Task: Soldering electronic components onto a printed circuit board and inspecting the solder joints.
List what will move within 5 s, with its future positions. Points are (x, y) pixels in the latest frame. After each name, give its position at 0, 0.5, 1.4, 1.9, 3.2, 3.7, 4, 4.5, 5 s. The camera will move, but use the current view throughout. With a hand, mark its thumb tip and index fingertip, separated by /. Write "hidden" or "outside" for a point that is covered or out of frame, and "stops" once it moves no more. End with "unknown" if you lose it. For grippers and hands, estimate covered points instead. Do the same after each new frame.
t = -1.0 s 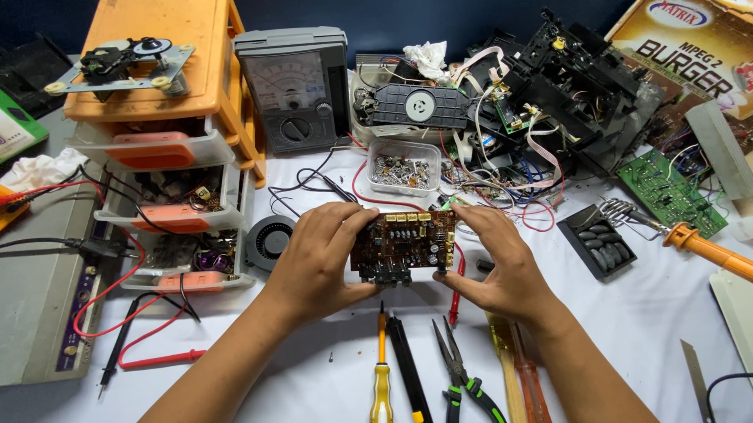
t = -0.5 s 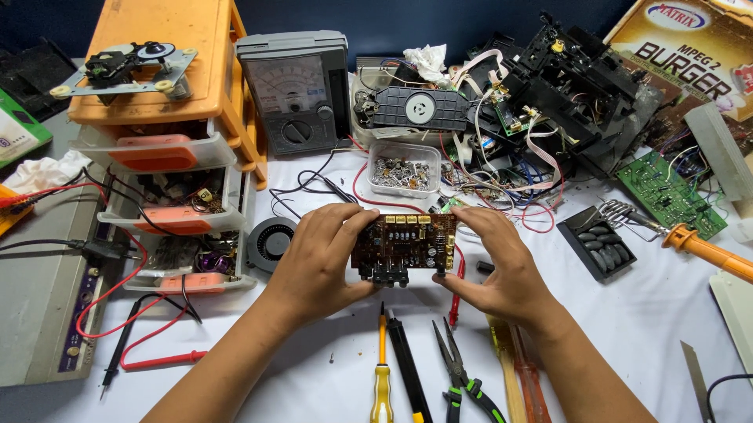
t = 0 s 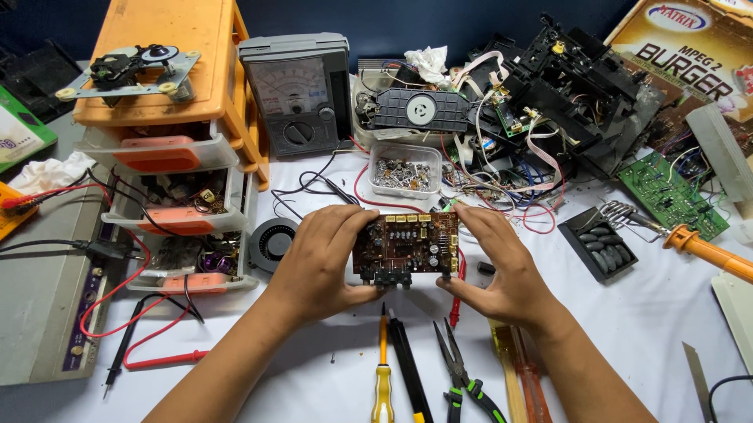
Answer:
green and brown printed circuit board: (405, 244) (401, 245) (413, 241) (405, 235) (406, 216) (408, 255) (410, 250) (412, 247) (422, 216)
left hand: (384, 282)/(375, 212) (387, 284)/(374, 206) (370, 258)/(368, 196) (364, 248)/(364, 195) (390, 245)/(378, 193) (387, 237)/(410, 221) (391, 229)/(411, 212) (358, 257)/(363, 222) (349, 262)/(357, 242)
right hand: (443, 275)/(454, 208) (440, 272)/(442, 236) (464, 228)/(452, 250) (453, 240)/(443, 259) (441, 246)/(435, 275) (466, 244)/(460, 222) (455, 246)/(449, 221) (457, 242)/(451, 220) (467, 219)/(468, 197)

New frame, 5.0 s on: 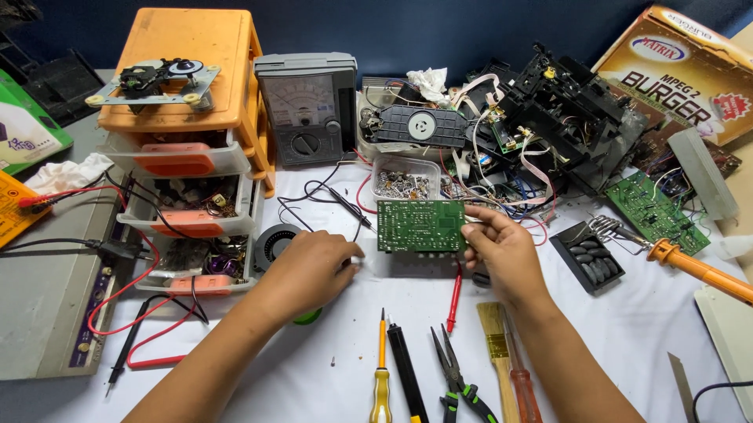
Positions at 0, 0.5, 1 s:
green and brown printed circuit board: (421, 227) (406, 221) (406, 220)
left hand: (352, 268)/(359, 250) (349, 217)/(358, 218) (354, 208)/(361, 207)
right hand: (465, 230)/(465, 210) (448, 225)/(449, 205) (454, 226)/(459, 203)

